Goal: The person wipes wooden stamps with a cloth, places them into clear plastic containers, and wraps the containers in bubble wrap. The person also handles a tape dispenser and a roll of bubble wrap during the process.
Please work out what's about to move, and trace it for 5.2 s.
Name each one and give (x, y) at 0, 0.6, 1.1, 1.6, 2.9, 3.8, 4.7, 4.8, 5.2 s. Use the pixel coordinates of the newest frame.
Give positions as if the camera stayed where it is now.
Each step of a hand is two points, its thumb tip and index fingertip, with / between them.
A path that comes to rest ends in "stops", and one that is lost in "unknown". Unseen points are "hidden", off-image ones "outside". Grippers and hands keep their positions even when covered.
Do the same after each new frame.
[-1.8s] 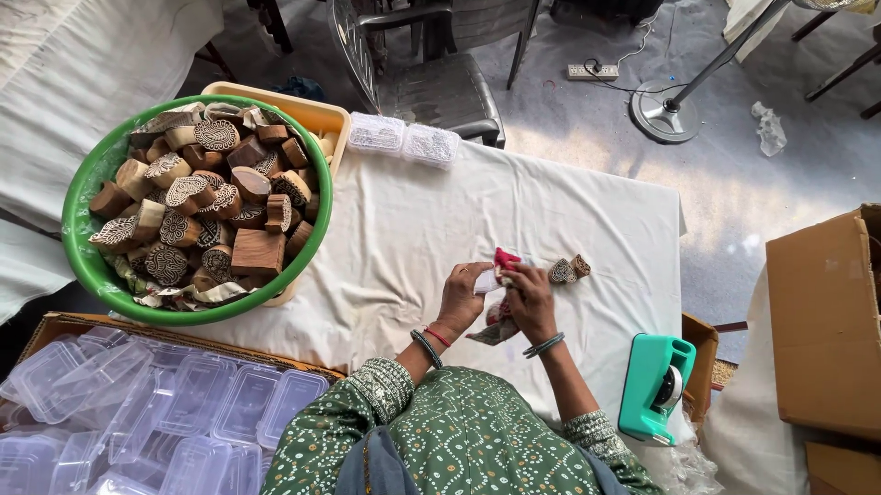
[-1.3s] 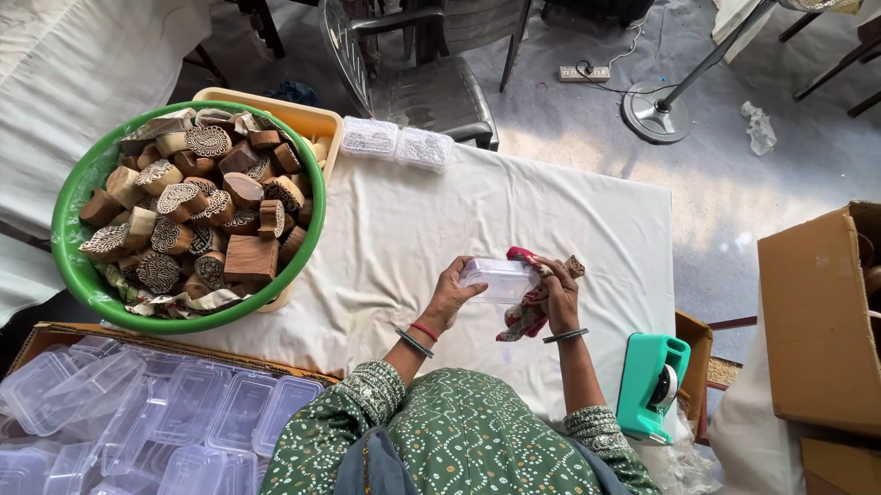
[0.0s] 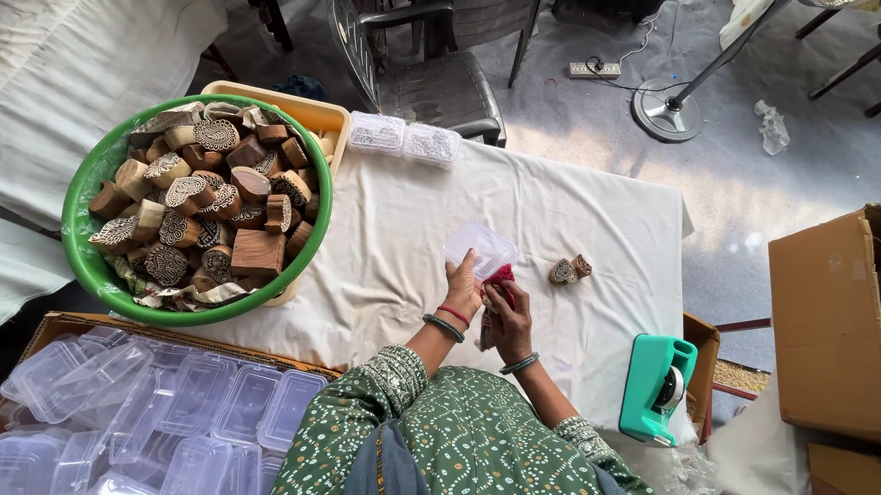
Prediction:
clear plastic hinged container: (479, 250) (504, 275) (501, 292) (502, 267) (529, 302) (510, 280) (523, 281) (524, 280) (506, 277)
red patterned cloth: (496, 297) (513, 303) (520, 308) (502, 325) (515, 335) (527, 336) stops
left hand: (473, 250)/(464, 245) (499, 281)/(493, 256) (503, 298)/(496, 265) (490, 271)/(486, 254) (528, 289)/(500, 270) (476, 264)/(472, 246) (487, 324)/(490, 247) (487, 324)/(490, 249) (483, 254)/(494, 263)
right hand: (491, 306)/(487, 285) (505, 300)/(502, 279) (522, 264)/(516, 246) (538, 291)/(533, 273) (510, 285)/(511, 279) (521, 304)/(528, 270) (557, 257)/(546, 272) (557, 254)/(547, 273) (544, 250)/(534, 267)

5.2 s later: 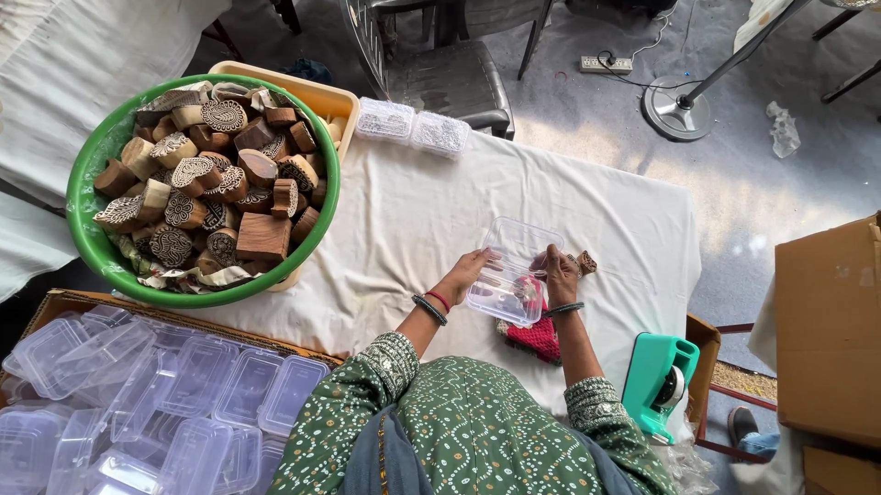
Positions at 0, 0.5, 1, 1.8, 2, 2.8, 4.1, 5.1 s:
clear plastic hinged container: (512, 272) (480, 253) (503, 262) (507, 286) (500, 296) (497, 260) (512, 247) (497, 246)
red patterned cloth: (533, 327) (522, 318) (525, 286) (525, 271) (511, 280) (518, 297) (495, 287) (473, 304)
left hand: (489, 248)/(500, 257) (452, 236)/(461, 247) (483, 255)/(487, 265) (504, 269)/(504, 267) (502, 268)/(502, 260) (472, 249)/(476, 254) (485, 225)/(493, 235) (474, 230)/(478, 238)
right hand: (551, 246)/(540, 262) (529, 330)/(551, 318) (536, 264)/(542, 249) (530, 256)/(541, 243) (515, 264)/(523, 245) (526, 285)/(531, 268) (478, 286)/(472, 271) (474, 288)/(467, 279)

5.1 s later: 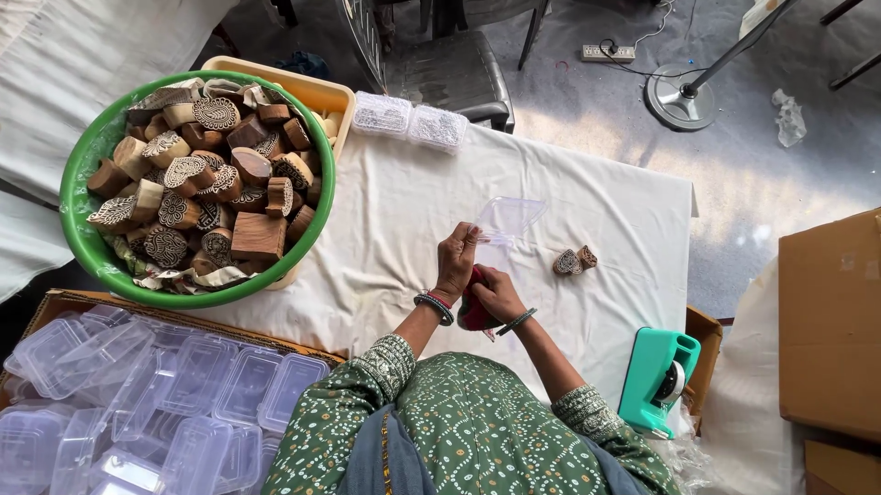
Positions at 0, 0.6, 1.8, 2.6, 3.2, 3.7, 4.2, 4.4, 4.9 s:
clear plastic hinged container: (498, 242) (472, 230) (487, 236) (480, 241) (492, 243) (479, 230) (495, 237) (491, 242) (492, 245)
red patterned cloth: (475, 301) (496, 287) (491, 268) (489, 276) (483, 283) (464, 308) (474, 277) (465, 296) (468, 297)
left hand: (475, 226)/(479, 234) (442, 217)/(451, 226) (455, 232)/(468, 238) (455, 228)/(461, 241) (466, 235)/(470, 240) (441, 216)/(454, 224) (461, 223)/(477, 229) (456, 221)/(469, 231) (461, 227)/(471, 239)
right hand: (476, 284)/(469, 275) (507, 274)/(504, 266) (478, 267)/(475, 249) (462, 286)/(457, 267) (485, 261)/(486, 267) (469, 299)/(454, 292) (472, 258)/(473, 251) (462, 287)/(457, 278) (464, 292)/(453, 280)

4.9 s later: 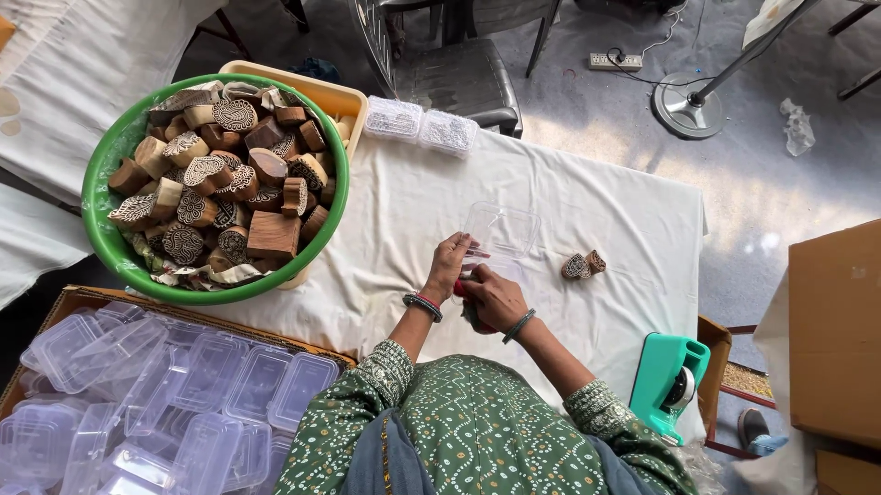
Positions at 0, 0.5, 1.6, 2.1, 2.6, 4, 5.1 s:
clear plastic hinged container: (498, 252) (498, 245) (499, 252) (524, 257) (493, 242) (493, 243) (483, 243)
red patterned cloth: (474, 302) (490, 291) (532, 284) (501, 308) (539, 284) (510, 292) (496, 298)
left hand: (467, 234)/(477, 245) (471, 228)/(480, 239) (466, 236)/(478, 246) (493, 239)/(493, 247) (481, 243)/(469, 245) (472, 252)/(477, 245) (467, 248)/(478, 244)
right hand: (470, 297)/(459, 286) (494, 277)/(504, 275) (551, 257)/(542, 250) (496, 268)/(481, 265) (554, 265)/(558, 255) (491, 303)/(482, 284) (495, 270)/(496, 278)

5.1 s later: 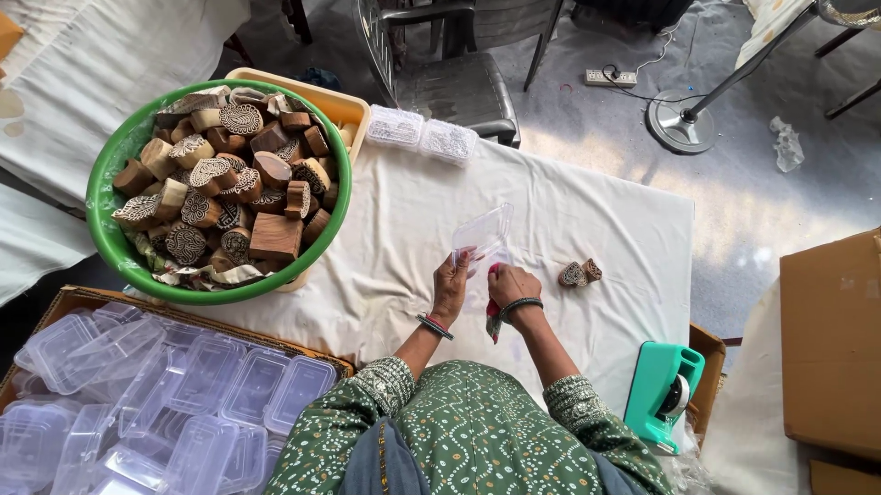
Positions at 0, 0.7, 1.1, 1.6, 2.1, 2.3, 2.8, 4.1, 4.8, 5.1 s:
clear plastic hinged container: (482, 247) (492, 278) (506, 289) (504, 293) (501, 281) (509, 280) (502, 274) (519, 277) (493, 257) (497, 261)
red patterned cloth: (494, 302) (525, 282) (523, 284) (499, 295) (499, 302) (490, 303) (516, 293) (515, 304) (541, 294) (544, 282)
left hand: (465, 252)/(477, 248) (493, 264)/(492, 254) (506, 292)/(503, 282) (494, 296)/(493, 290) (485, 256)/(499, 262) (481, 253)/(501, 260) (482, 250)/(495, 257) (495, 246)/(491, 258) (460, 235)/(472, 248) (489, 262)/(494, 253)
right hand: (493, 274)/(494, 282) (537, 248)/(543, 245) (525, 257)/(533, 251) (485, 287)/(484, 272) (495, 287)/(503, 282) (484, 285)/(484, 276) (519, 275)/(528, 264) (536, 269)/(523, 262) (551, 283)/(557, 265) (550, 271)/(561, 261)

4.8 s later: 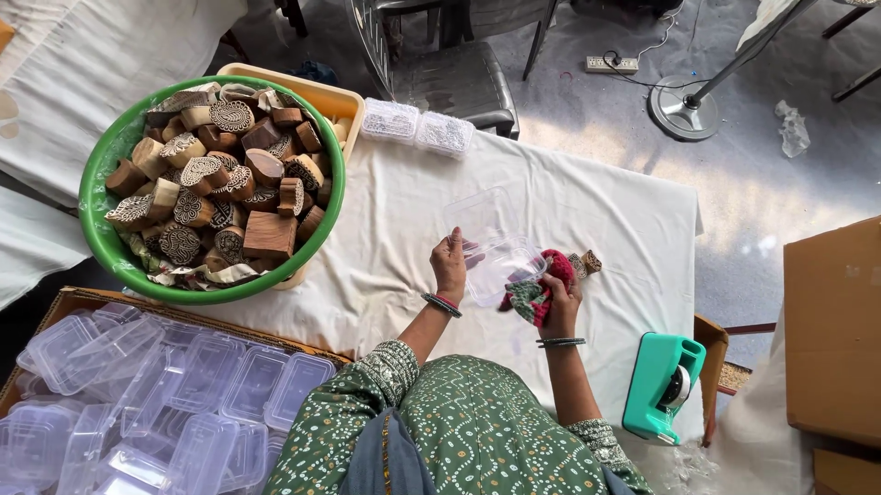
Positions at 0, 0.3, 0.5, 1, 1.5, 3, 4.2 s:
clear plastic hinged container: (490, 250) (494, 254) (495, 240) (503, 239) (500, 255) (520, 243) (520, 243)
red patterned cloth: (540, 287) (542, 275) (508, 291) (495, 318) (509, 327) stops
round carved wooden stamp: (572, 269) (572, 269) (572, 269) (572, 269) (572, 269) (576, 260) (497, 255)
left hand: (457, 229)/(469, 242) (486, 256)/(491, 247) (478, 249)/(483, 239) (481, 245)/(488, 236) (481, 246)/(476, 228) (485, 304)/(488, 268) (479, 302)/(485, 269)
right hand: (548, 276)/(554, 258) (547, 263)/(558, 254) (510, 289)/(519, 274) (497, 312)/(499, 294) (527, 273)/(528, 269) (572, 281)/(582, 246) (501, 268)/(501, 243)

